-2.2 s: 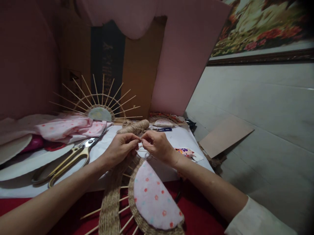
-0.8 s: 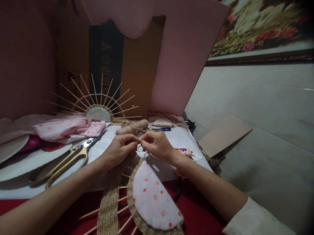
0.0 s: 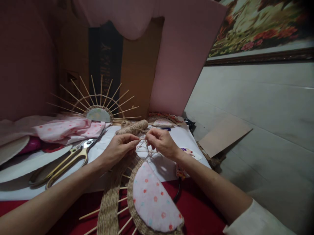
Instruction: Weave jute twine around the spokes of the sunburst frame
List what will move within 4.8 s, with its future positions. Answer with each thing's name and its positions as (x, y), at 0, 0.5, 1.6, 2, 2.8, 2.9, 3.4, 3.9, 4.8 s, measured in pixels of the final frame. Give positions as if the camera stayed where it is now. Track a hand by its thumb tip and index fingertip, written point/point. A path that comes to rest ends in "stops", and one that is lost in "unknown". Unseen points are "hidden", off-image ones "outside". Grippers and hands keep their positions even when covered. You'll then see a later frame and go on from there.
loose strand of jute twine: (143, 138) (139, 140) (140, 140) (141, 143) (141, 141) (140, 141) (141, 143) (145, 139) (152, 141)
right hand: (148, 136)/(148, 142) (142, 141)/(140, 141) (142, 142)/(139, 144) (146, 141)/(145, 143) (144, 142)/(140, 143) (143, 143)/(139, 144) (143, 142)/(143, 145) (157, 131)/(156, 136) (158, 139)/(157, 137)

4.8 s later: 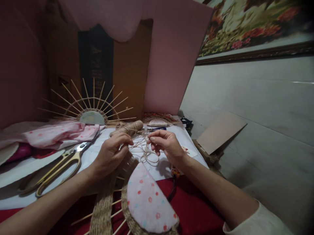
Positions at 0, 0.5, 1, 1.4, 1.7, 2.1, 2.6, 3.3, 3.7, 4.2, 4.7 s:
loose strand of jute twine: (144, 141) (145, 141) (143, 148) (140, 147) (138, 147) (139, 147) (140, 142) (138, 142) (142, 148) (139, 149) (135, 143)
left hand: (128, 144)/(133, 146) (129, 137)/(128, 150) (141, 149)/(141, 149) (137, 148)/(139, 151) (137, 148)/(134, 155) (136, 146)/(137, 152) (135, 140)/(136, 146) (106, 134)/(110, 136) (142, 151)/(141, 151) (137, 150)/(139, 156) (116, 140)/(111, 146)
right hand: (150, 138)/(149, 137) (154, 133)/(154, 140) (145, 145)/(143, 148) (142, 147)/(140, 150) (141, 148)/(138, 150) (143, 147)/(139, 148) (148, 141)/(145, 141) (147, 142)/(151, 146) (144, 145)/(144, 148) (141, 148)/(141, 151) (145, 145)/(144, 148)

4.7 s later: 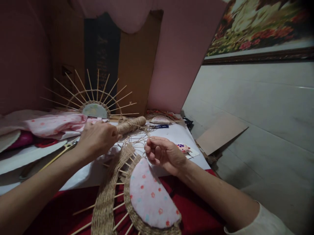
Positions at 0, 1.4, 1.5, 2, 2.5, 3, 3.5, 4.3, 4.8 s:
loose strand of jute twine: (139, 138) (142, 144) (142, 144) (142, 145) (143, 145) (143, 146) (141, 141) (144, 140) (145, 150)
left hand: (119, 133)/(114, 139) (144, 145)/(142, 155) (144, 145)/(143, 154) (146, 145)/(144, 154) (145, 145)/(141, 152) (145, 147)/(141, 154) (142, 138)/(134, 151) unknown
right hand: (150, 140)/(149, 143) (147, 142)/(147, 139) (148, 142)/(147, 138) (148, 143)/(147, 138) (147, 144)/(147, 138) (147, 145)/(146, 139) (150, 146)/(147, 139) (149, 140)/(148, 140) (148, 153)/(147, 152)

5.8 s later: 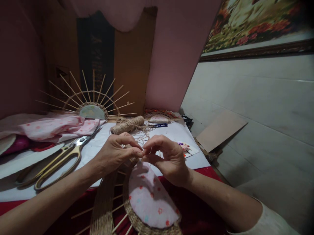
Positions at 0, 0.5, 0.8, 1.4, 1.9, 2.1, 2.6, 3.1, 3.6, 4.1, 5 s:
left hand: (142, 150)/(142, 152) (142, 151)/(141, 152) (144, 151)/(140, 152) (143, 148)/(138, 155) (144, 148)/(138, 156) (143, 148)/(138, 156) (142, 148)/(138, 154) (144, 153)/(139, 156) (142, 145)/(136, 150) (143, 145)/(139, 150) (141, 145)/(136, 147)
right hand: (143, 158)/(144, 153) (144, 162)/(148, 152) (141, 159)/(146, 156) (143, 155)/(143, 153) (141, 154)/(143, 153) (143, 153)/(140, 152) (148, 158)/(139, 153) (149, 159)/(141, 160) (150, 157)/(147, 159) (151, 151)/(151, 158) (143, 155)/(145, 155)

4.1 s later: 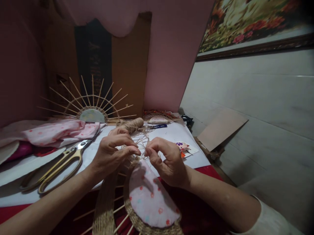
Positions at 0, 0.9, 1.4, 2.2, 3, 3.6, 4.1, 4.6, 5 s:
jute-woven sunburst frame with pink floral center: (130, 198) (130, 198) (130, 198) (130, 198) (124, 204) (118, 187) (124, 168) (114, 160) (124, 163)
loose strand of jute twine: (142, 153) (140, 152) (140, 153) (137, 142) (123, 144) (134, 132) (135, 127) (111, 122) (116, 127)
left hand: (141, 147)/(138, 152) (140, 146)/(135, 149) (140, 145)/(138, 151) (119, 122)/(116, 143) (120, 141)/(122, 141) (121, 137)/(132, 123) (124, 131)/(129, 130) (117, 125)/(120, 123) (119, 132)/(122, 131)
right hand: (149, 152)/(149, 159) (142, 156)/(144, 156) (143, 161)/(146, 160) (151, 139)/(152, 151) (132, 171)/(137, 162) (138, 157)/(135, 153) (139, 147)/(137, 144) (125, 132)/(123, 123) (129, 140)/(122, 131)

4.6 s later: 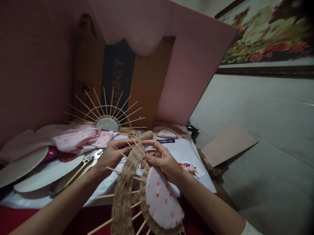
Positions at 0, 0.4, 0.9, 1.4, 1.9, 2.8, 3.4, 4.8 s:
jute-woven sunburst frame with pink floral center: (145, 197) (152, 200) (156, 221) (158, 212) (166, 197) (167, 200) (167, 199) (163, 200)
loose strand of jute twine: (132, 142) (135, 147) (132, 157) (135, 157) (134, 149) (131, 162) hidden (141, 156)
left hand: (137, 147)/(138, 143) (137, 152)/(140, 151) (133, 159)/(129, 161) (138, 159)/(139, 162) (135, 146)/(136, 151) (141, 156)/(144, 155) unknown
right hand: (146, 156)/(142, 144) (148, 165)/(140, 152) (145, 177)/(137, 165) (146, 170)/(140, 159) (153, 163)/(147, 151) (153, 161)/(146, 145) (152, 156)/(146, 145) (152, 157)/(146, 146)

